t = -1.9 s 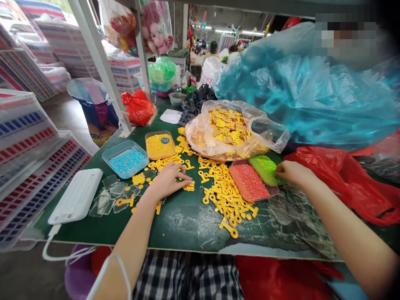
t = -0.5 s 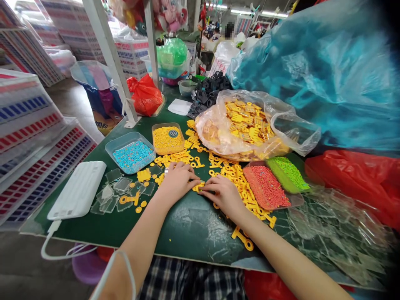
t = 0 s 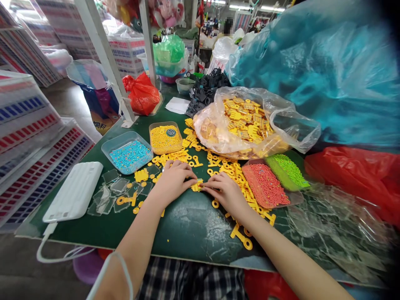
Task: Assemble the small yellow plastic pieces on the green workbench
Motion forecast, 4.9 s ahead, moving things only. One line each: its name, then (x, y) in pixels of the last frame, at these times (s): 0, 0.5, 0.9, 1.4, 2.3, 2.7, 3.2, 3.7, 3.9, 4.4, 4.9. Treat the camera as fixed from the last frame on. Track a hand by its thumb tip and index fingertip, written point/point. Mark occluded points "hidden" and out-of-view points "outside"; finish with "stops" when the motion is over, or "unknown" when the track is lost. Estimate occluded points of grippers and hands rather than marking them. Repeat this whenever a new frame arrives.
small clear plastic cover: hidden hidden hidden hidden hidden hidden hidden hidden (334, 198) (340, 197) (215, 166)
left hand: (197, 181)/(196, 181) (199, 189)/(197, 191) (201, 190)/(198, 190) (206, 184)/(203, 188) (224, 195)/(229, 183) (215, 183)/(219, 177) (213, 181)/(217, 176) (214, 178)/(213, 176) (215, 179)/(213, 176) (214, 177)/(212, 173) (210, 174)/(213, 161)
right hand: (201, 188)/(199, 187) (204, 190)/(204, 191) (202, 193)/(202, 193) (203, 189)/(205, 190) (271, 167)/(262, 170) (294, 168)/(291, 164) (296, 214)/(296, 212) (307, 202)/(314, 211) (325, 198)/(326, 205) (340, 196)/(331, 202) (216, 171)/(217, 176)

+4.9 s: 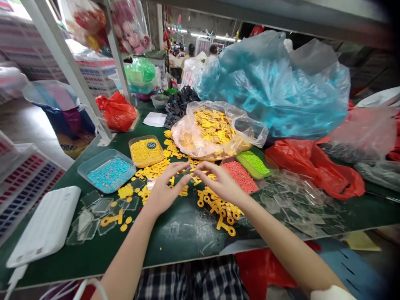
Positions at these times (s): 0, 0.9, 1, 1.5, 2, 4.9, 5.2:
small clear plastic cover: (193, 169) (187, 175) (186, 178) (183, 188) (182, 189) hidden hidden
left hand: (189, 176)/(191, 165) (190, 181)/(185, 164) (190, 185)/(187, 173) (182, 191)/(183, 181) (179, 193)/(182, 183) (175, 183)/(179, 178) (174, 179)/(177, 175)
right hand: (193, 173)/(196, 177) (190, 171)/(193, 183) (189, 176)/(192, 187) (185, 193)/(187, 186) (185, 196)/(188, 190) unknown

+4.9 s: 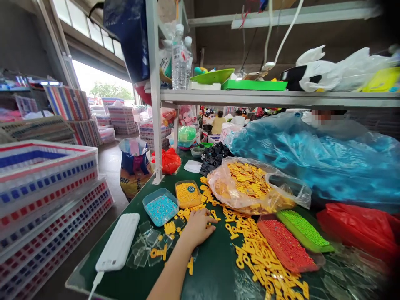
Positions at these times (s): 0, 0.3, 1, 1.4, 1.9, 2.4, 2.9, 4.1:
left hand: (214, 227)/(218, 222) (213, 222)/(216, 219) (231, 234)/(230, 232) (230, 231)/(231, 226) (221, 225)/(223, 226) (200, 202)/(201, 201) (211, 219)/(213, 211) (215, 219)/(216, 220)

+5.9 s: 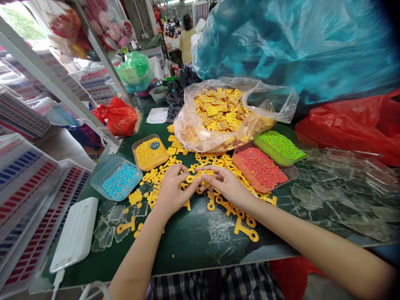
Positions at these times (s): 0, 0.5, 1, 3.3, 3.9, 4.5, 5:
yellow slotted plastic piece with ring handle: (201, 176) (202, 174) (201, 180) (189, 209) (189, 206) stops
right hand: (199, 175)/(193, 173) (200, 180)/(190, 169) (202, 171)/(189, 173) (194, 212)/(191, 204) (194, 210)/(191, 202) stops

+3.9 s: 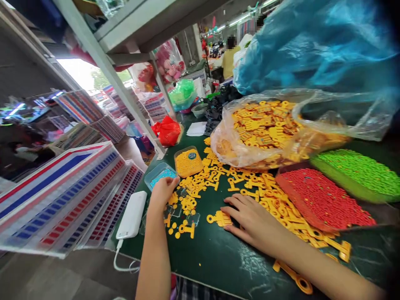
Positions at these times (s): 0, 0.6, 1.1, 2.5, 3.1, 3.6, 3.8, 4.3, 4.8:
yellow slotted plastic piece with ring handle: (221, 218) (222, 218) (222, 218) (223, 218) (222, 214) (222, 214) (222, 212) (224, 207) (224, 209)
left hand: (180, 177)/(177, 187) (181, 179)/(177, 185) (178, 175)/(177, 184) (173, 178)/(174, 183) (167, 177)/(166, 174) (173, 178)/(168, 175) (174, 173)/(170, 170) (231, 196)/(231, 197) (230, 199)/(231, 201)
right hand: (225, 224)/(222, 214) (226, 225)/(224, 214) (227, 223)/(224, 213) (227, 224)/(225, 213) (226, 221)/(224, 207) (228, 220)/(228, 209) (226, 219)/(228, 208) (226, 213)/(229, 202) (224, 214)/(229, 205)

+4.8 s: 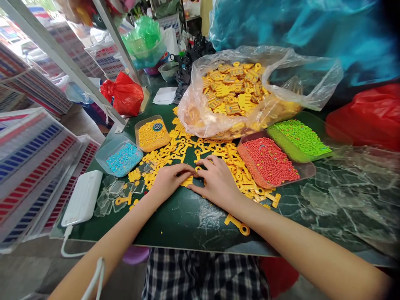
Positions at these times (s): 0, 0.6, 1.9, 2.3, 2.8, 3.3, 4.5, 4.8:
right hand: (186, 186)/(192, 177) (186, 186)/(191, 179) (187, 185)/(192, 180) (186, 186)/(193, 180) (186, 186)/(194, 180) (186, 186)/(193, 178) (185, 183)/(193, 177) (192, 167)/(196, 164)

